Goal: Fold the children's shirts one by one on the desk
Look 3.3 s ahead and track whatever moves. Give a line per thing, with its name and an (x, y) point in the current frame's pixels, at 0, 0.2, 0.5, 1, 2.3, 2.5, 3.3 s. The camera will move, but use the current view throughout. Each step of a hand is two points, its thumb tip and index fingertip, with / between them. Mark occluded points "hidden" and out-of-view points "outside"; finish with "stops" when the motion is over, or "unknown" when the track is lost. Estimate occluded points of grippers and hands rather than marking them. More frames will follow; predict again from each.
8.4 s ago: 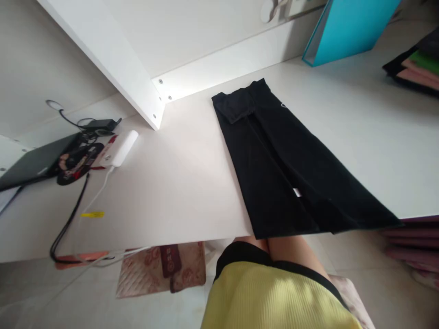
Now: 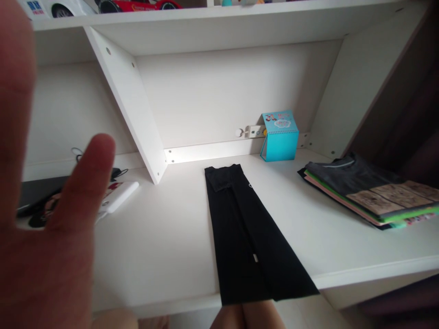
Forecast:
black T-shirt with white print: (250, 238) (250, 238) (250, 238) (254, 231) (247, 162) (244, 205) (246, 218)

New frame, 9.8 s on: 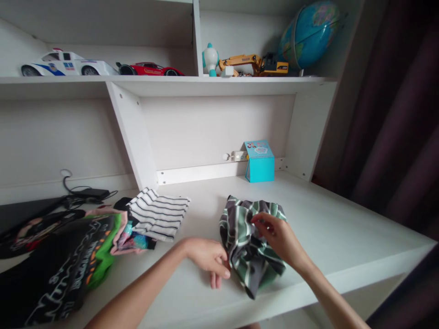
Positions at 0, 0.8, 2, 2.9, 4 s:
green and gray striped shirt: (252, 242) (251, 248) (268, 230) (250, 245) (245, 236)
left hand: (231, 276)/(226, 276) (207, 267)/(219, 244) (197, 190)/(199, 194) (225, 229)/(231, 225) (182, 184)/(181, 183)
right hand: (255, 223)/(251, 226) (239, 258)/(237, 224) (309, 164)/(308, 168) (309, 219)/(302, 220) (268, 220)/(269, 210)

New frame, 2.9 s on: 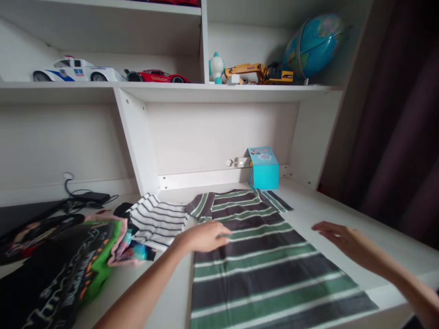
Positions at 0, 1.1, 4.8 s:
green and gray striped shirt: (257, 260) (249, 248) (262, 244)
left hand: (230, 241)/(236, 237) (184, 189)/(184, 189) (213, 207)/(211, 201)
right hand: (320, 233)/(311, 233) (275, 232)/(275, 221) unknown

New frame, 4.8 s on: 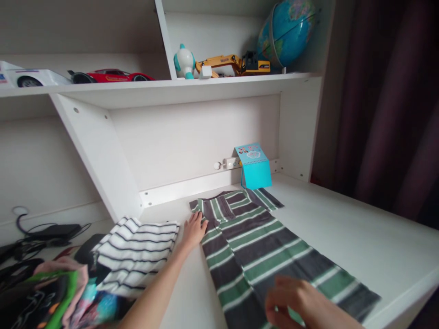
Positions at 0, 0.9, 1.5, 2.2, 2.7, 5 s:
green and gray striped shirt: (264, 256) (265, 257) (263, 255) (258, 251) (249, 266) (247, 262)
left hand: (205, 221)/(202, 214) (204, 222)/(202, 212) (208, 222)/(204, 212) (205, 224)/(204, 210) (202, 224)/(202, 207) (240, 209)/(233, 199)

